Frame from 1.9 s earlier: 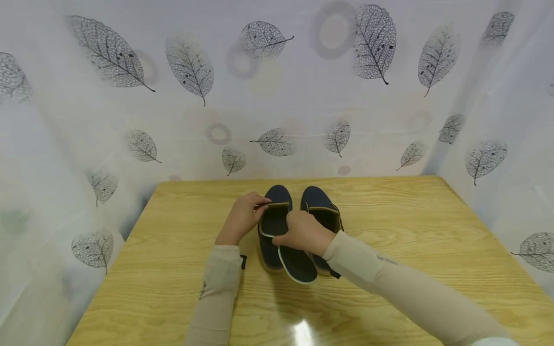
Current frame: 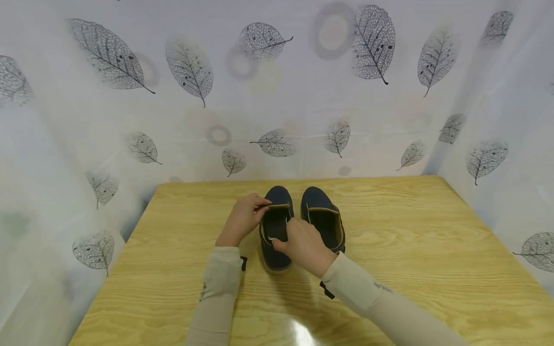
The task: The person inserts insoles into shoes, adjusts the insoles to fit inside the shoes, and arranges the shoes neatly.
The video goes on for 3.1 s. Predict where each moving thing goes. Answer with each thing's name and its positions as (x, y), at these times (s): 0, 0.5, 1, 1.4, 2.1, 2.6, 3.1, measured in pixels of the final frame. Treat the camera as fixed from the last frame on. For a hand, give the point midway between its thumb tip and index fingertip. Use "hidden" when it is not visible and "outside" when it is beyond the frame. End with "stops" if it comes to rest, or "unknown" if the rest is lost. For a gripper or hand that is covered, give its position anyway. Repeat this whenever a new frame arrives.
right hand: (281, 245) (272, 236) (273, 237) (279, 241) (288, 235) (294, 237) unknown

